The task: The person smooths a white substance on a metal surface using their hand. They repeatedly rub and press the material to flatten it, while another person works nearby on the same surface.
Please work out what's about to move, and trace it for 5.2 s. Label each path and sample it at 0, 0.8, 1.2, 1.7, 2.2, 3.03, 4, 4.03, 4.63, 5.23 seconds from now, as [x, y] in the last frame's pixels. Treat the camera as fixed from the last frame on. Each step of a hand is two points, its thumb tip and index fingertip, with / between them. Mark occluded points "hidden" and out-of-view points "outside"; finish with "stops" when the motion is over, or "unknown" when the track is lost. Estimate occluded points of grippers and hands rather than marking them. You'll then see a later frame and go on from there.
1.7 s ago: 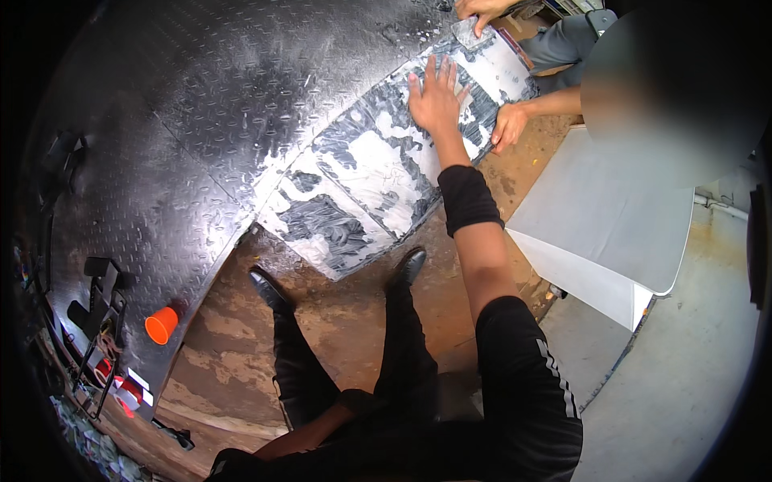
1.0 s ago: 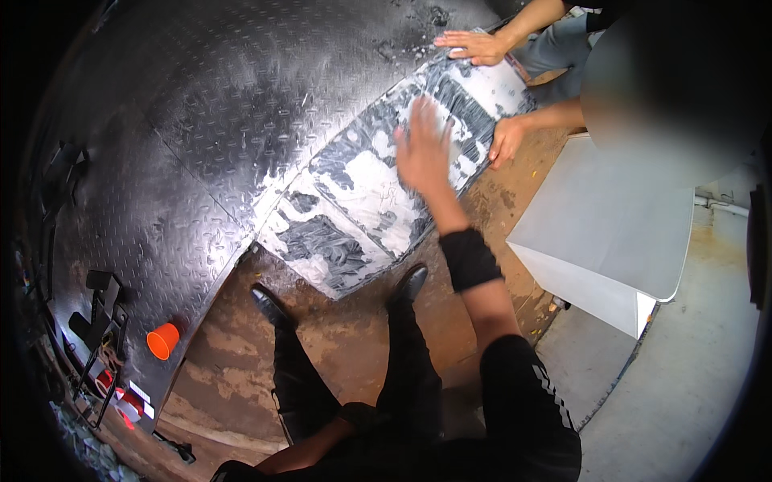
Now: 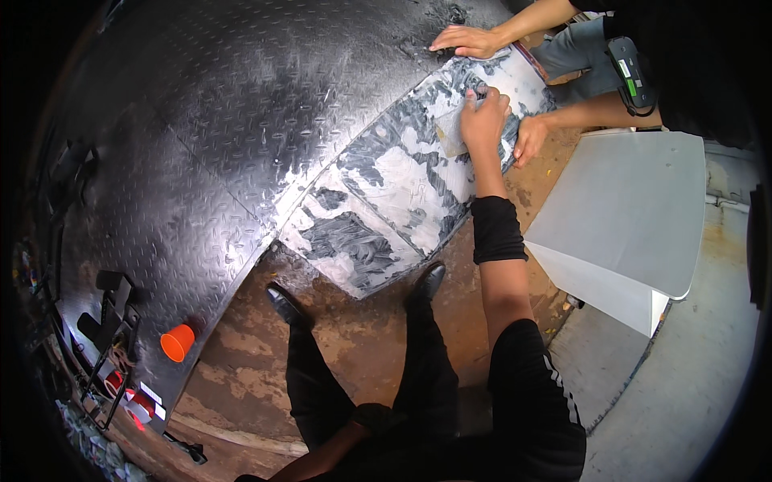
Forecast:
grey sandpaper piece: [454, 130] [458, 138] [419, 189] [410, 146] [404, 183] [404, 151] [406, 188] [407, 174] [408, 175] [454, 135]
right hand: [468, 94]/[482, 88] [465, 123]/[494, 120] [397, 215]/[399, 165] [382, 165]/[383, 130] [381, 195]/[381, 158] [381, 157]/[409, 124] [392, 191]/[399, 159] [397, 178]/[406, 146] [398, 173]/[408, 139] [426, 137]/[439, 110]

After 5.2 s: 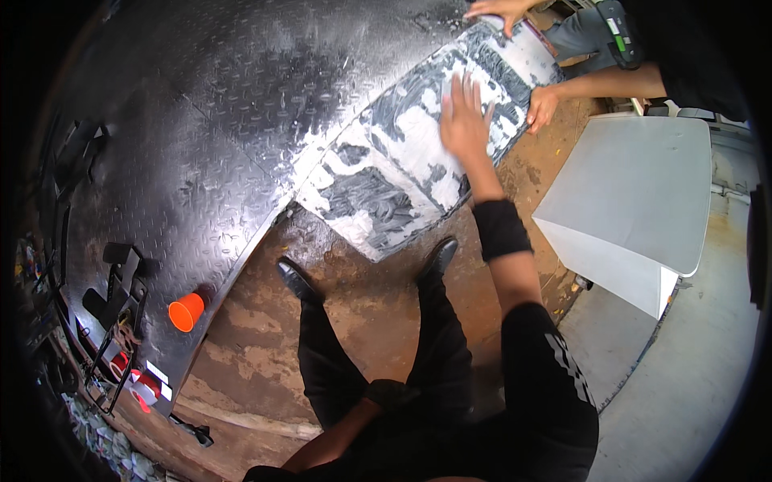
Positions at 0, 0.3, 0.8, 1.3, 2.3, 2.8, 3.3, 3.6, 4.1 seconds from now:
grey sandpaper piece: [463, 99] [443, 138] [464, 86] [426, 141] [456, 138] [460, 86] [461, 91] [451, 101] [448, 113]
right hand: [437, 100]/[448, 76] [434, 135]/[443, 106] [446, 92]/[464, 71] [400, 146]/[410, 115] [450, 107]/[467, 85] [443, 95]/[449, 71] [447, 86]/[459, 64] [437, 95]/[448, 71] [434, 103]/[444, 80]

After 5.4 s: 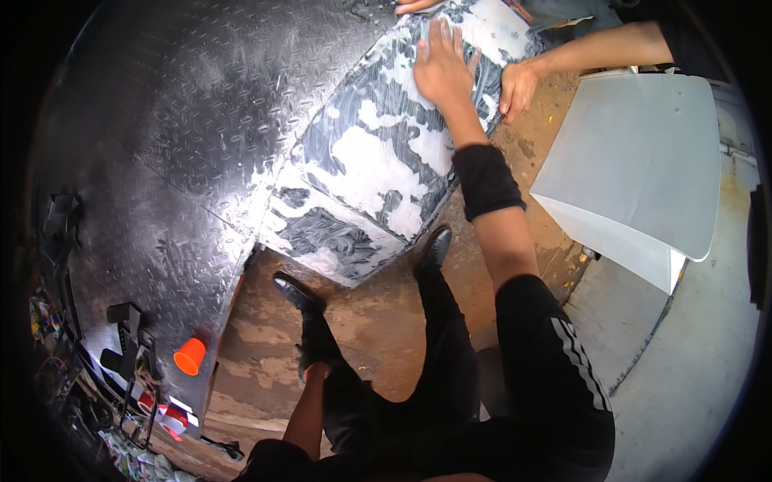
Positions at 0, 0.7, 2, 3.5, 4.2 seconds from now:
grey sandpaper piece: hidden [378, 92] [393, 191] [348, 140] [349, 171]
right hand: [416, 74]/[428, 46] [356, 124]/[369, 87] [381, 190]/[373, 155] [343, 174]/[329, 140] [333, 194]/[325, 156]

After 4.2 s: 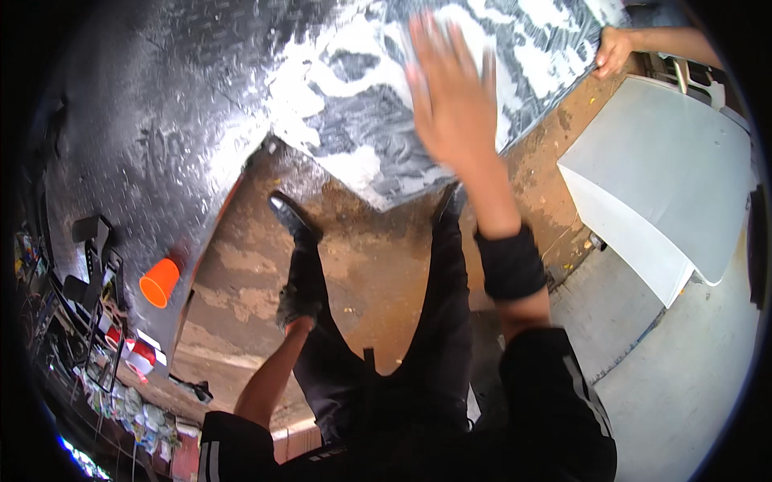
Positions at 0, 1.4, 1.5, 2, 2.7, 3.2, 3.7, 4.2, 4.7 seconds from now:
grey sandpaper piece: [446, 54] [533, 21] [508, 59] [485, 71] [449, 93] hidden hidden hidden hidden
left hand: [318, 307]/[294, 289] [322, 294]/[300, 279] [323, 293]/[301, 279] [321, 292]/[302, 280] [305, 306]/[302, 294] [336, 367]/[333, 362] [337, 357]/[338, 353] [344, 290]/[347, 288] [339, 260]/[339, 247]
right hand: [416, 75]/[419, 29] [508, 20]/outside [478, 66]/[487, 27] [533, 15]/outside [412, 97]/[434, 50] [382, 90]/[386, 43] [394, 86]/[404, 42] [380, 84]/[391, 41] [361, 157]/[350, 128]

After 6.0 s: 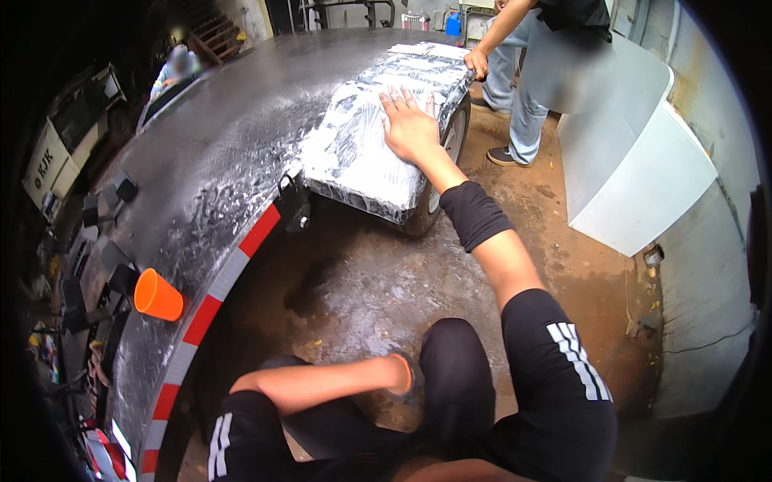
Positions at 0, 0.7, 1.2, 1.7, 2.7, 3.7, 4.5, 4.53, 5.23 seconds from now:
left hand: [407, 392]/[411, 385] [419, 370]/[425, 357] [423, 380]/[419, 368] [411, 370]/[412, 360] [411, 386]/[417, 377] [431, 385]/[438, 370] [425, 397]/[432, 396] [424, 402]/[432, 402] [427, 382]/[434, 380]
right hand: [386, 122]/[384, 96] [384, 128]/[382, 102] [377, 106]/[389, 83] [356, 129]/[353, 101] [335, 174]/[321, 151] [331, 171]/[320, 148] [341, 181]/[327, 159] [351, 195]/[336, 174] [349, 194]/[332, 172]

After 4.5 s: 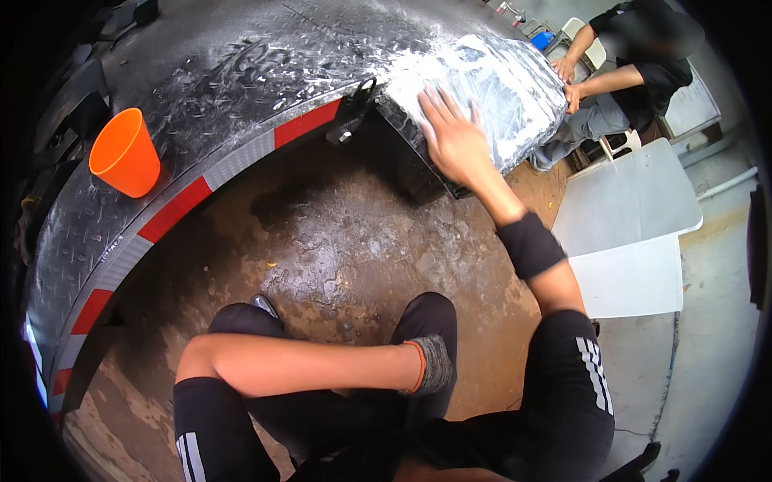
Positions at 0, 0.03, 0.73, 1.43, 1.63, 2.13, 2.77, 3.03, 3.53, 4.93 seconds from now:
left hand: [406, 375]/[411, 376] [403, 380]/[408, 381] [411, 360]/[415, 360] [396, 362]/[402, 361] [391, 359]/[394, 359] [399, 339]/[402, 339] [397, 366]/[401, 365] [391, 364]/[397, 362] [391, 357]/[394, 357] [386, 346]/[396, 348]
right hand: [431, 117]/[428, 87] [433, 138]/[429, 107] [435, 136]/[430, 103] [434, 133]/[430, 102] [412, 99]/[406, 70] [434, 116]/[430, 85] [421, 93]/[419, 66] [414, 114]/[409, 84] [419, 66]/[426, 43] [499, 60]/[513, 40]

